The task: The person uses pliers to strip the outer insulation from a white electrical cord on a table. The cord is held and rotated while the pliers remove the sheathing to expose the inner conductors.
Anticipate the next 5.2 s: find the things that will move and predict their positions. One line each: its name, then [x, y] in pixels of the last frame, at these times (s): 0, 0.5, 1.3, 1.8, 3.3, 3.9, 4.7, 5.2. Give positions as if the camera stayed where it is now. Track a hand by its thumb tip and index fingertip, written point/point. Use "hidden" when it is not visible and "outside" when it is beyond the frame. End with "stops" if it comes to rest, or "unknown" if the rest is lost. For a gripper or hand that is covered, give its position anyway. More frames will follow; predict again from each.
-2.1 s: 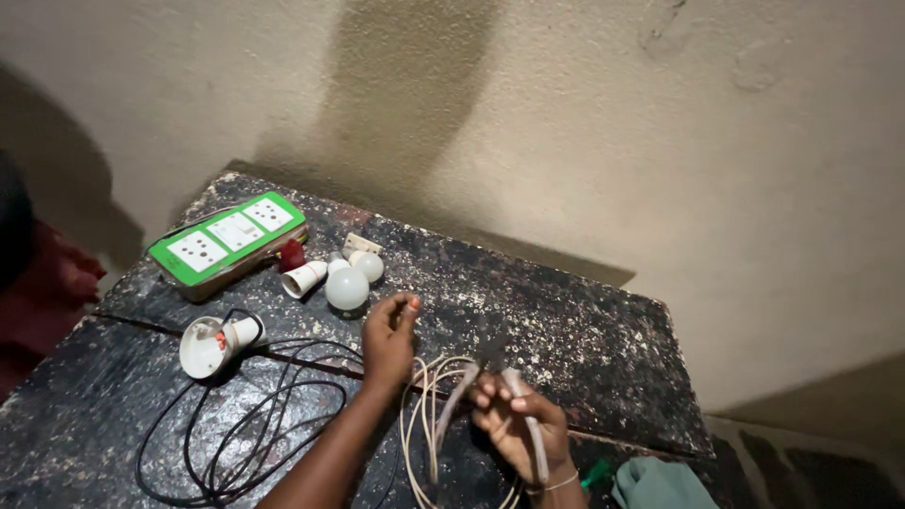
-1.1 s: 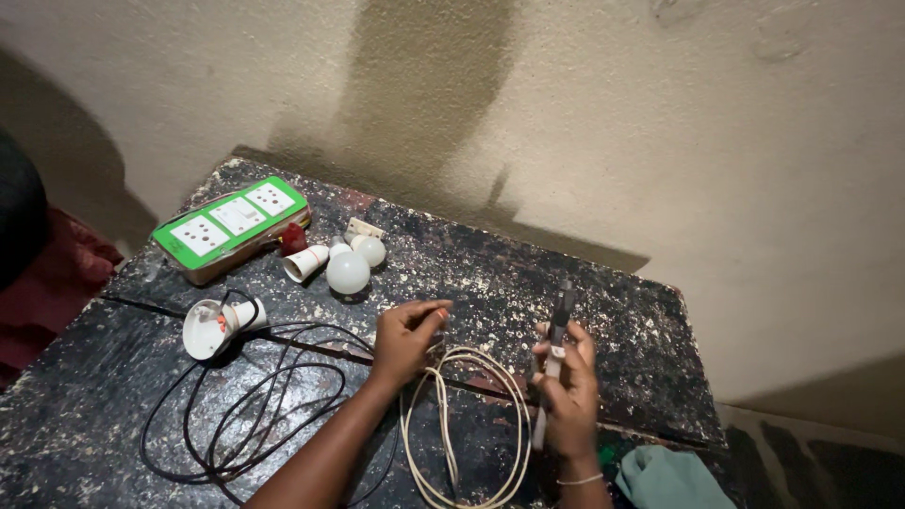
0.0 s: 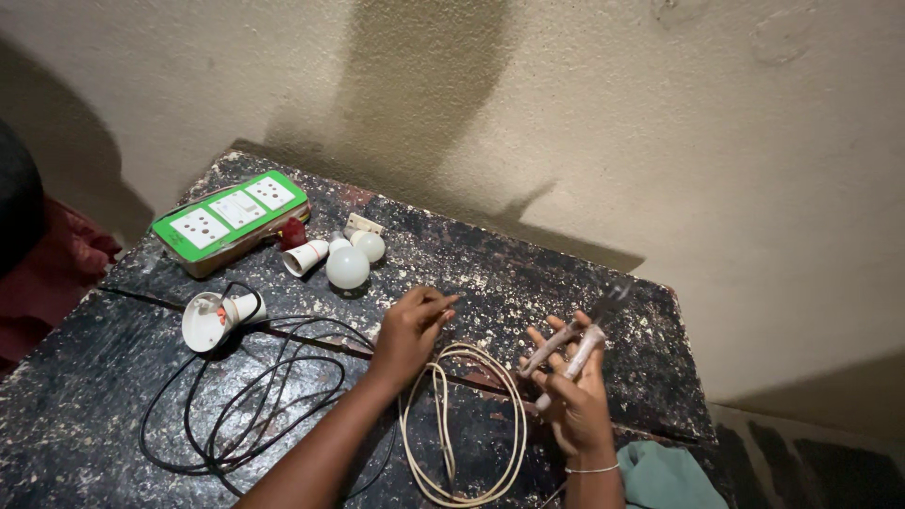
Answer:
pliers with pale handles: [580, 339] [513, 352] [489, 370] [492, 374] [495, 369] [479, 367] [485, 365] [495, 375]
left hand: [449, 316]/[456, 299] [435, 300]/[437, 291] [437, 315]/[451, 300] [445, 319]/[456, 310] [437, 307]/[454, 283] [433, 305]/[437, 299] [443, 309]/[445, 301] [435, 324]/[451, 309]
right hand: [545, 377]/[580, 315] [516, 403]/[506, 372] [512, 419]/[490, 383] [512, 423]/[488, 389] [515, 422]/[495, 389] [492, 423]/[481, 395] [475, 403]/[487, 392] [494, 393]/[492, 382]

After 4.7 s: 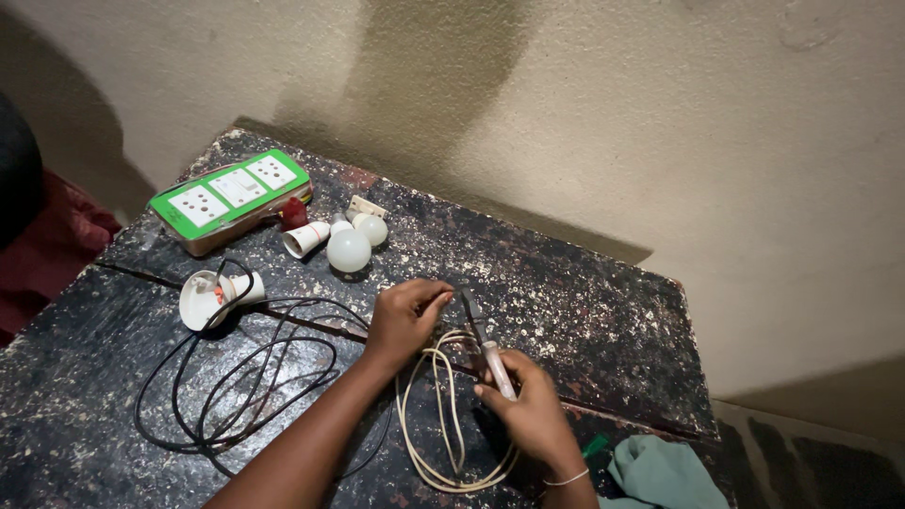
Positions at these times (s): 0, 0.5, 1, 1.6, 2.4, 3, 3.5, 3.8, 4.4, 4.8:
pliers with pale handles: [489, 353] [499, 364] [511, 369] [507, 372] [500, 390] [476, 394] [526, 391] [564, 305] [520, 318] [473, 332]
coiled white electrical cord: [452, 411] [449, 413] [438, 408] [434, 408] [435, 411] [420, 409] [440, 394] [447, 395] [445, 394] [439, 399]
left hand: [448, 295]/[450, 288] [440, 310]/[456, 296] [443, 312]/[455, 298] [441, 307]/[452, 299] [446, 303]/[455, 302] [444, 311]/[457, 302] [440, 297]/[444, 286] [442, 297]/[440, 284] [424, 278]/[432, 273] [421, 274]/[431, 278]
right hand: [478, 391]/[491, 381] [497, 382]/[496, 371] [511, 419]/[531, 347] [515, 377]/[513, 389] [513, 384]/[467, 402] [507, 394]/[444, 430] [553, 381]/[510, 404] [560, 343]/[566, 299] [510, 373]/[509, 316] [496, 372]/[480, 334]

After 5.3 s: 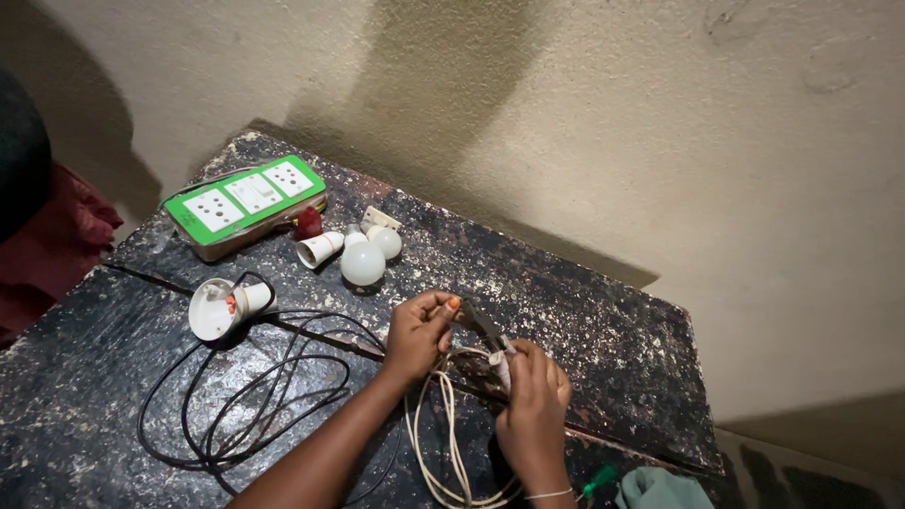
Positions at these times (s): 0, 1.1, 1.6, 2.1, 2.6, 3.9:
pliers with pale handles: [502, 356] [519, 356] [541, 368] [542, 379] [527, 384] [519, 365]
left hand: [455, 303]/[462, 308] [458, 316]/[467, 314] [467, 334]/[479, 323] [472, 341]/[482, 331] [473, 339]/[480, 326] [464, 327]/[469, 314]
right hand: [520, 397]/[509, 358] [508, 377]/[524, 371] [563, 420]/[542, 374] [578, 420]/[553, 388] [518, 420]/[536, 383] [532, 405]/[514, 371]

